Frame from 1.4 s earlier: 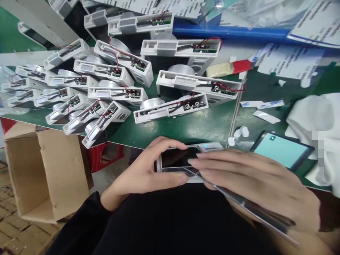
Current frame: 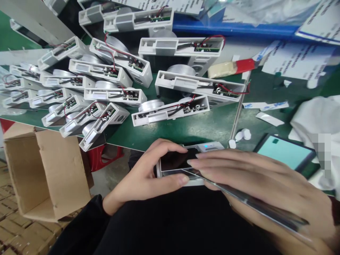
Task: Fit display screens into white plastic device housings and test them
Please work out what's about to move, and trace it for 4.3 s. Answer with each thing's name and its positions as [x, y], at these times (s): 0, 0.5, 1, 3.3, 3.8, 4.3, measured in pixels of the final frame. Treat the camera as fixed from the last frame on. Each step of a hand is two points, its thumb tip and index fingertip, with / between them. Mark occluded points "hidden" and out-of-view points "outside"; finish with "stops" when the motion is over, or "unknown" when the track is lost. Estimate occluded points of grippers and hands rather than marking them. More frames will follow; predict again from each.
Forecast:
display screen with white backing and ribbon cable: [180, 160] [180, 162] [185, 160] [193, 153] [190, 153] [188, 151]
metal tweezers: [242, 198] [251, 189] [261, 179] [218, 131] stops
left hand: [189, 179]/[189, 154] [190, 184]/[189, 155] [194, 208]/[186, 147] [188, 195]/[178, 171] [188, 194]/[175, 165] [188, 190]/[168, 153]

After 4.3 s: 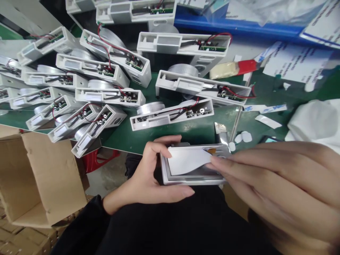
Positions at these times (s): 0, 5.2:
white plastic camera housing: [195, 165] [196, 143]
left hand: [191, 198]/[170, 159] [203, 211]/[190, 137]

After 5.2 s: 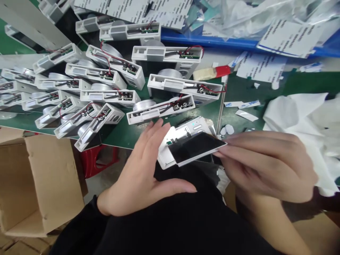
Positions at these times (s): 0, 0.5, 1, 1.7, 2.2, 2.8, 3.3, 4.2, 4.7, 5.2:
display screen with white backing and ribbon cable: hidden [205, 157] [214, 174] [207, 170] [207, 172] [212, 170] [207, 165] [207, 165] [210, 170] [213, 172]
left hand: [191, 190]/[174, 123] [223, 192]/[201, 146] [233, 198]/[208, 153] [218, 195]/[199, 152] [212, 188]/[199, 150] [212, 167]/[203, 154] [205, 155]/[196, 150] [190, 145]/[192, 157] [191, 152]/[193, 153] [201, 160]/[198, 149]

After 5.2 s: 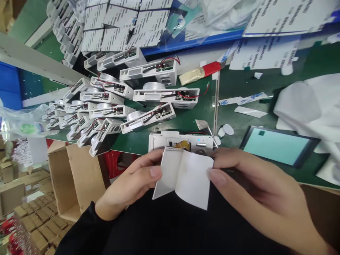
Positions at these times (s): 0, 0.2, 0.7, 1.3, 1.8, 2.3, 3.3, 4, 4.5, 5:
display screen with white backing and ribbon cable: [183, 176] [178, 174] [177, 173] [175, 173] [175, 171] [173, 170] [178, 173] [172, 171] [168, 170] [166, 168]
left hand: [161, 165]/[178, 154] [157, 161]/[186, 154] [159, 160]/[199, 161] [159, 159]/[202, 167] [162, 161]/[189, 164] [161, 161]/[186, 160] [157, 156]/[187, 155] [157, 154]/[202, 168] [151, 153]/[192, 168] [149, 149]/[184, 158]
right hand: [206, 166]/[210, 179] [202, 167]/[204, 178] [198, 168]/[200, 178] [196, 170]/[199, 180] [193, 167]/[197, 180] [194, 167]/[196, 180] [204, 166]/[206, 177] [196, 165]/[198, 173] [188, 161]/[189, 163] unknown

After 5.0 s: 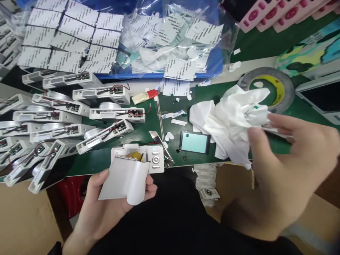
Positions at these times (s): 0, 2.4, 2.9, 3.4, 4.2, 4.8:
white wiping cloth: [220, 131] [216, 186] hidden hidden [234, 173] [213, 185]
left hand: [108, 165]/[138, 166] [111, 165]/[138, 165] [121, 171]/[144, 172] [118, 172]/[139, 169] [120, 166]/[143, 170] [117, 170]/[141, 172]
right hand: [242, 131]/[256, 121] [235, 188]/[205, 181] unknown

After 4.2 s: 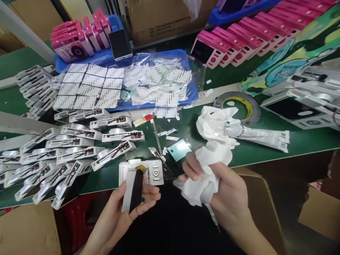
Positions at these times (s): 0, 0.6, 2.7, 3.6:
display screen with white backing and ribbon cable: [133, 190] [132, 192] [141, 192] [144, 191]
white wiping cloth: [205, 174] [197, 186] [179, 209] [182, 216]
left hand: [129, 177]/[147, 180] [127, 180]/[145, 182] [122, 178]/[154, 191] [129, 178]/[161, 204]
right hand: [206, 159]/[204, 166] [188, 165]/[184, 162] [169, 202]/[178, 218] [166, 205]/[176, 218]

